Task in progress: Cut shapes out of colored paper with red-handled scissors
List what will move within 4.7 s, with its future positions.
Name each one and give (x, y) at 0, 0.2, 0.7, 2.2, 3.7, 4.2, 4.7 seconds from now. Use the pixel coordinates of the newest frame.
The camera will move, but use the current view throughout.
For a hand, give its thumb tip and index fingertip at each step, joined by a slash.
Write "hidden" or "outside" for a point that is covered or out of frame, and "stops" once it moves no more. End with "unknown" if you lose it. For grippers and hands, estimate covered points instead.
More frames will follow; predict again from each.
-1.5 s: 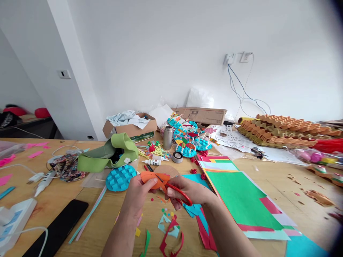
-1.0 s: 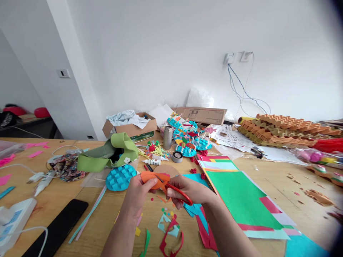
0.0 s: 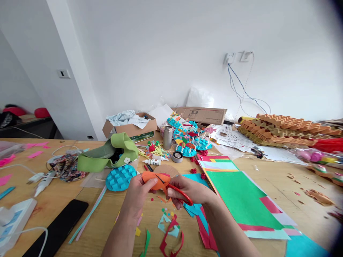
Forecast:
red-handled scissors: (171, 188) (171, 188) (172, 188) (172, 188) (204, 199) (214, 249) (192, 247)
orange paper cutout: (154, 179) (154, 179) (155, 179) (155, 180) (150, 175) (167, 198) (164, 229)
left hand: (158, 179)/(160, 179) (159, 178)/(160, 179) (159, 179)/(160, 179) (159, 180)/(161, 180) (154, 174)/(151, 172) (173, 204)/(168, 195) (169, 237)/(167, 228)
right hand: (167, 192)/(170, 199) (167, 192)/(170, 199) (169, 193)/(171, 201) (169, 193)/(170, 199) (185, 195)/(194, 206) (201, 233)/(199, 239) (169, 239)/(174, 225)

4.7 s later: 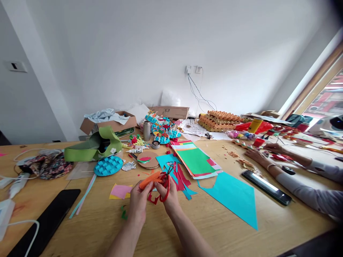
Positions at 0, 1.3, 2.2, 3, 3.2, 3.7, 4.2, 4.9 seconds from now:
red-handled scissors: (167, 182) (175, 181) (173, 177) (160, 198) (160, 199) (164, 194) (163, 199) (162, 200)
orange paper cutout: (151, 179) (154, 185) (153, 184) (152, 185) (152, 185) (155, 182) (154, 190) (153, 191)
left hand: (154, 181)/(152, 180) (153, 187)/(152, 190) (153, 185)/(151, 191) (151, 184)/(149, 190) (151, 184)/(149, 191) (155, 183)/(152, 187) (151, 187)/(149, 190) (149, 187)/(148, 192)
right hand: (154, 181)/(157, 177) (165, 175)/(165, 180) (165, 174)/(165, 183) (149, 201)/(154, 201) (149, 204)/(153, 202) (152, 198)/(157, 201) (153, 204)/(156, 208) (156, 202)/(154, 209)

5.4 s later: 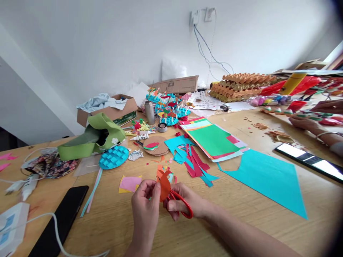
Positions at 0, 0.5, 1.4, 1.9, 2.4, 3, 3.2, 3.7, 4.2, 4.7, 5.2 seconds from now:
right hand: (170, 208)/(170, 211) (170, 198)/(169, 212) (170, 197)/(166, 208) (170, 197)/(165, 208) (168, 198)/(165, 208) (168, 198)/(165, 208) (169, 199)/(165, 208) (168, 199)/(166, 207) stops

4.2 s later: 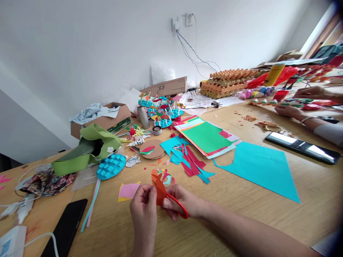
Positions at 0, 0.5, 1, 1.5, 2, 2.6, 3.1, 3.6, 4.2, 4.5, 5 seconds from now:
red-handled scissors: (173, 200) (173, 200) (173, 199) (173, 198) (173, 197) (171, 194) (170, 194) (186, 182) (178, 196) stops
orange paper cutout: (160, 188) (160, 188) (160, 188) (160, 185) (159, 184) (154, 185) (151, 183) (146, 183) (153, 191) stops
left hand: (155, 187)/(155, 192) (155, 187)/(155, 192) (155, 186)/(154, 191) (158, 186)/(157, 190) (161, 189)/(160, 191) (153, 184)/(151, 182) (150, 183)/(146, 181) (145, 183)/(142, 182) (152, 188)/(147, 188) (153, 188)/(149, 188) (154, 187)/(151, 188)
right hand: (165, 203)/(164, 210) (164, 203)/(164, 209) (163, 203)/(164, 208) (165, 201)/(165, 206) (165, 198)/(165, 205) (164, 201)/(166, 205) (163, 204)/(169, 207) (176, 184)/(184, 193) (172, 192)/(178, 212) (172, 193)/(178, 213) (174, 197)/(178, 214)

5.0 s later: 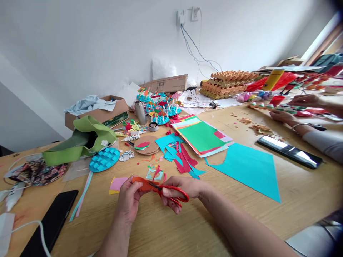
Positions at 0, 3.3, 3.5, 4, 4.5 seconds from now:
red-handled scissors: (168, 191) hidden (204, 149) (170, 176) (168, 179)

